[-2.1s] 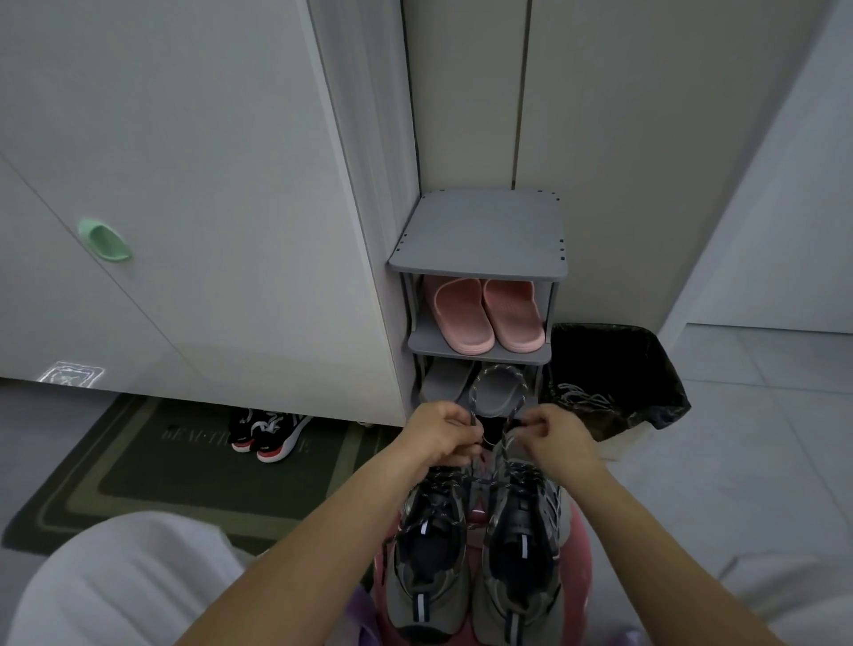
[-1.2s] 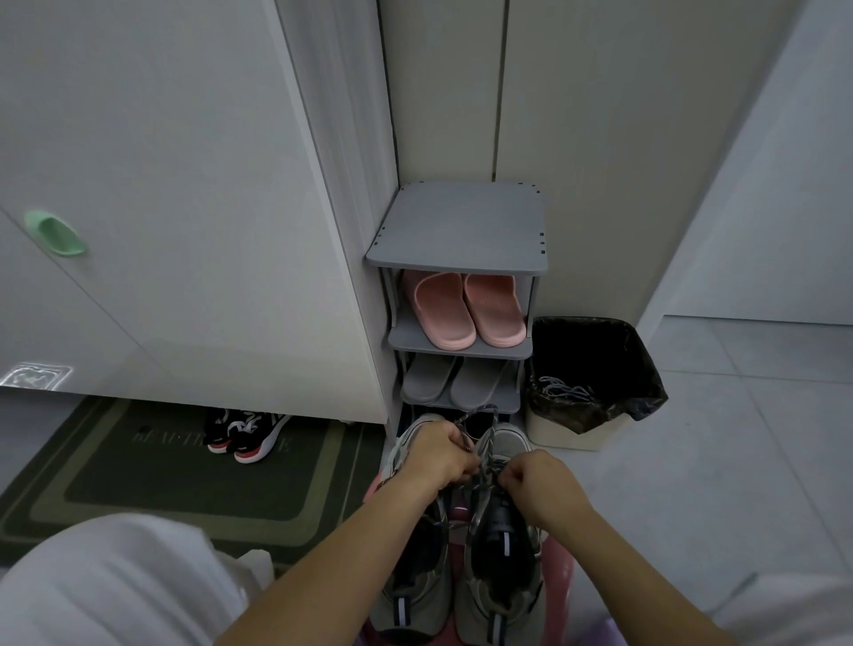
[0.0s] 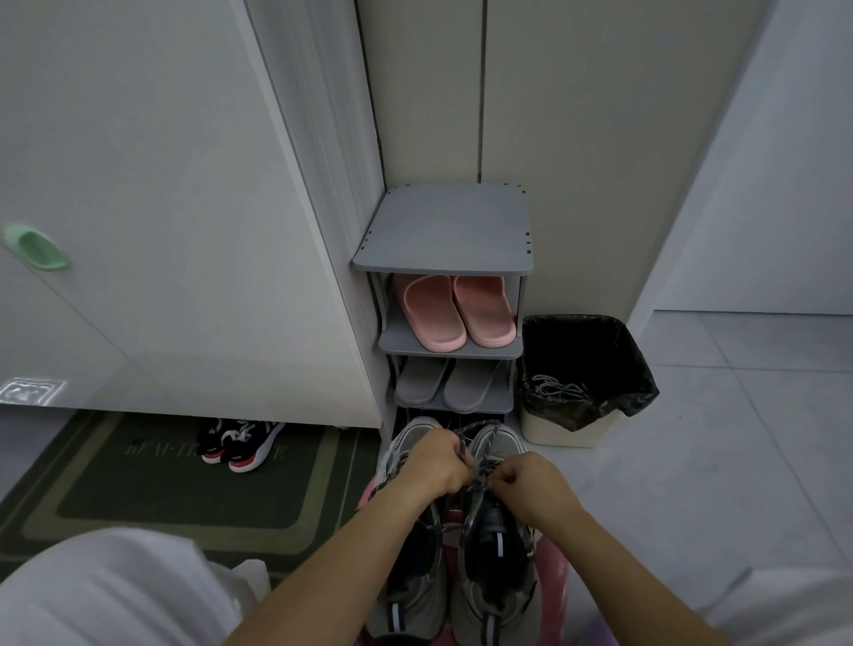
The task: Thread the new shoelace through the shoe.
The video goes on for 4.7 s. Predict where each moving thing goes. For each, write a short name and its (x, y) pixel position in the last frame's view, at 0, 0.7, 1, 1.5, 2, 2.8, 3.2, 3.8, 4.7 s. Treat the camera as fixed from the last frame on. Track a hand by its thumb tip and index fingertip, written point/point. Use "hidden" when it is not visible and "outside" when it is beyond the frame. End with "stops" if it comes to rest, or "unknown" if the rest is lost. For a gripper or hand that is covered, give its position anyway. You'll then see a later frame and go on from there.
black and grey patterned shoelace: (480, 457) (485, 461) (486, 462) (538, 478) (495, 470) (527, 481) (535, 484) (558, 464) (514, 477)
left hand: (470, 467)/(473, 468) (494, 488)/(479, 468) (483, 493)/(478, 473) (484, 489)/(476, 464) (484, 490)/(469, 449) (479, 490)/(467, 451) (486, 476)/(473, 480) (583, 498)/(574, 496) (518, 474)/(515, 482)
right hand: (492, 478)/(491, 489) (494, 484)/(493, 494) (505, 473)/(503, 487) (665, 477)/(659, 487) (509, 472)/(497, 458) (649, 491)/(631, 487) (636, 479)/(623, 481) (569, 467)/(567, 459) (513, 488)/(508, 475)

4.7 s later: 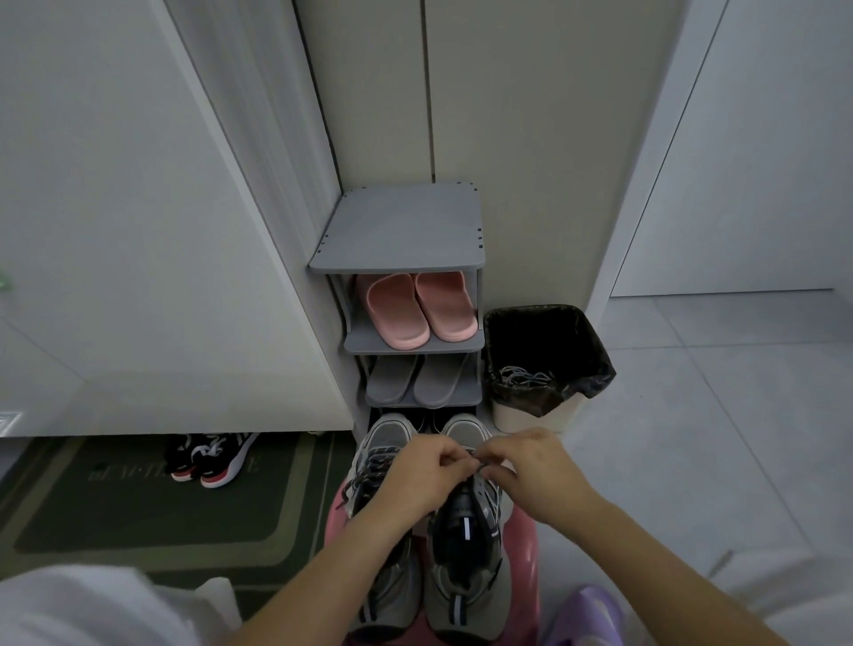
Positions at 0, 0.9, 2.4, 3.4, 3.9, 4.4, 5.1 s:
black and grey patterned shoelace: (476, 462) (483, 465) (445, 467) (466, 465) (447, 469) (447, 472) (443, 438)
left hand: (479, 459)/(477, 467) (472, 479)/(474, 466) (342, 479)/(343, 483) (447, 471)/(452, 482) (394, 480)/(398, 489) (408, 490)/(406, 492) (439, 413)/(424, 427)
right hand: (474, 472)/(470, 461) (492, 465)/(487, 468) (479, 508)/(501, 521) (472, 507)/(496, 464) (473, 512)/(483, 477) (467, 507)/(476, 463) (423, 431)/(437, 439)

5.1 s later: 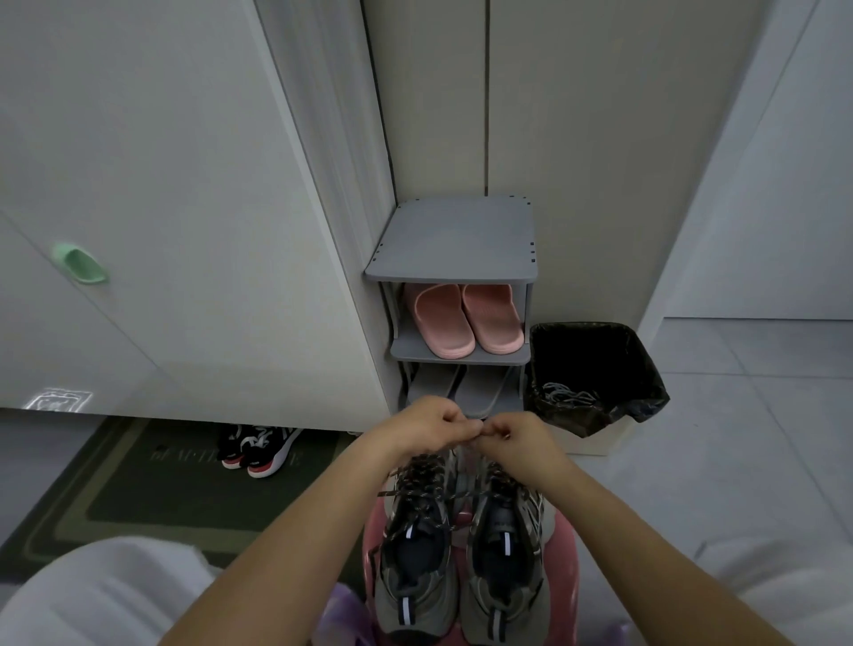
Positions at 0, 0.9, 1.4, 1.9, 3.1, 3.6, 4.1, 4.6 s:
black and grey patterned shoelace: (488, 450) (487, 446) (483, 453) (487, 462) (486, 467) (490, 469) (517, 478) (546, 477)
left hand: (485, 425)/(470, 437) (465, 470)/(465, 465) (472, 462)/(465, 458) (470, 466)/(468, 453) (484, 482)/(482, 471) (500, 494)/(480, 467) (485, 492)/(477, 471) (487, 494)/(481, 473)
right hand: (468, 441)/(482, 451) (502, 411)/(502, 406) (494, 490)/(489, 492) (501, 489)/(501, 492) (494, 500)/(488, 500) (496, 497)/(490, 506) (581, 459)/(578, 463) (684, 440)/(669, 437)

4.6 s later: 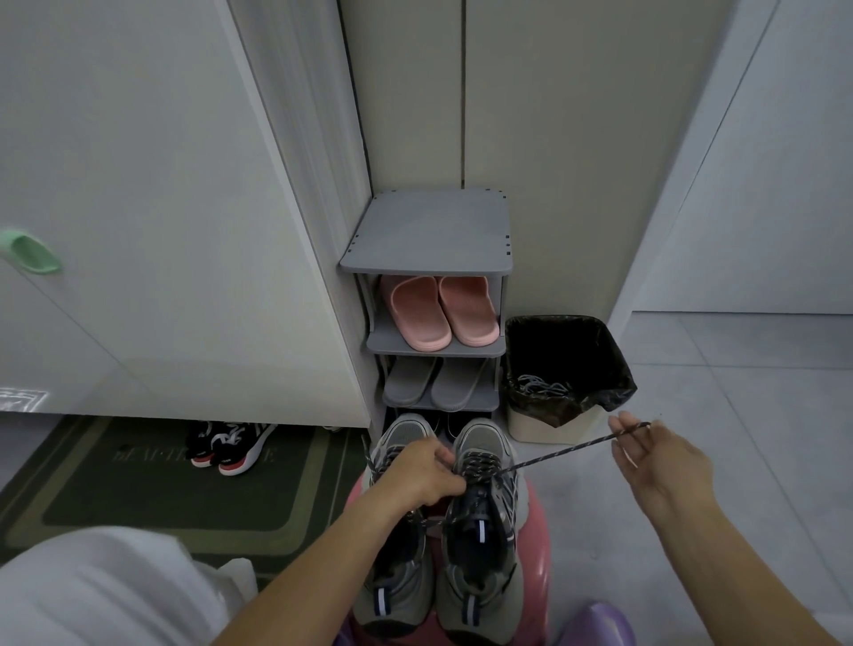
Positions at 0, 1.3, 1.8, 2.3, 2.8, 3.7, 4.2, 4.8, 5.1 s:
black and grey patterned shoelace: (520, 465) (494, 475) (488, 475) (494, 484) (473, 477) (452, 477) (451, 461) (466, 449) (465, 446)
left hand: (463, 483)/(457, 463) (494, 489)/(492, 477) (489, 493)/(491, 485) (488, 480)/(491, 479) (391, 475)/(397, 480) (406, 469)/(395, 478) (443, 456)/(439, 456) (426, 455)/(424, 456) (430, 438)/(425, 447)
right hand: (650, 426)/(635, 423) (510, 486)/(515, 497) (496, 489)/(492, 488) (487, 492)/(508, 509) (497, 502)/(522, 527) (474, 473)/(478, 470) (458, 467)/(470, 474) (484, 434)/(487, 443) (482, 422)/(485, 433)

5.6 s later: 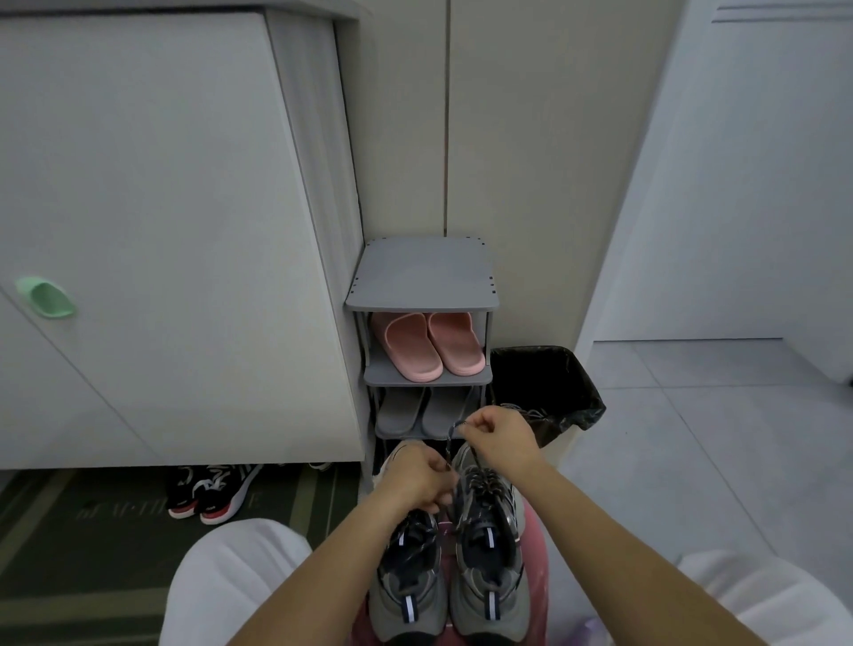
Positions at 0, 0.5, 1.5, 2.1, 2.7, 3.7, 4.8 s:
black and grey patterned shoelace: (469, 466) (472, 479) (472, 478) (471, 480) (481, 487) stops
left hand: (457, 472)/(452, 475) (460, 484)/(458, 484) (463, 484)/(460, 490) (468, 493)/(464, 490) (475, 496)/(456, 476) (471, 493)/(466, 491) (466, 484)/(465, 496)
right hand: (460, 427)/(465, 431) (477, 500)/(473, 492) (477, 503)/(468, 499) (473, 501)/(468, 499) (497, 495)/(496, 501) (496, 499)/(506, 509) (509, 494)/(513, 497)

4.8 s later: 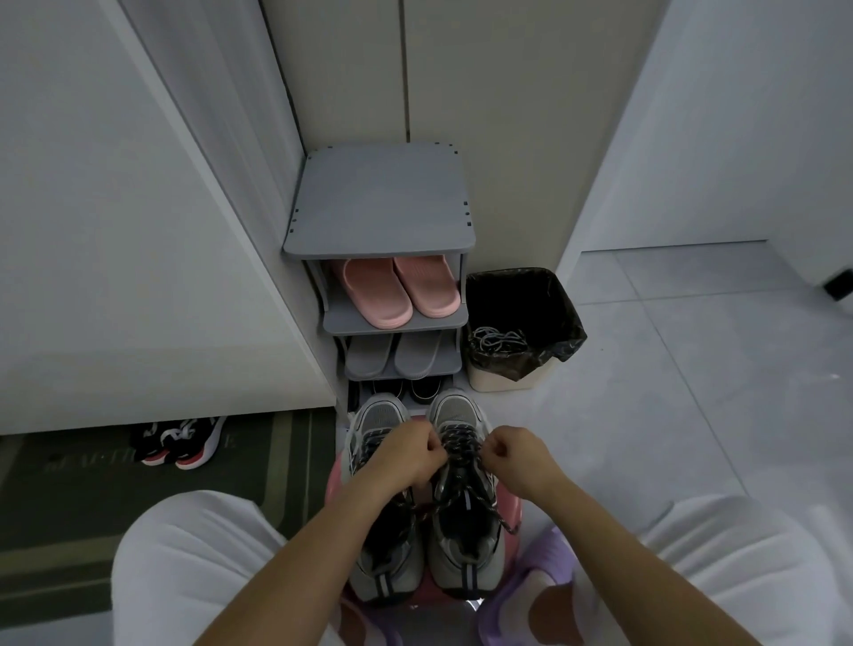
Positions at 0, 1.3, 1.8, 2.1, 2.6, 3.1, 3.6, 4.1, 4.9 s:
left hand: (440, 448)/(439, 460) (433, 429)/(434, 444) (448, 469)/(442, 444) (455, 469)/(457, 440) (457, 468)/(453, 434) (456, 468)/(455, 430) (451, 476)/(432, 470) (463, 473)/(461, 468) (434, 481)/(425, 483)
right hand: (486, 453)/(490, 461) (482, 428)/(481, 436) (477, 464)/(482, 453) (464, 465)/(462, 441) (466, 464)/(472, 435) (468, 463)/(462, 434) (478, 504)/(506, 506) (474, 466)/(471, 473) (454, 474)/(454, 482)

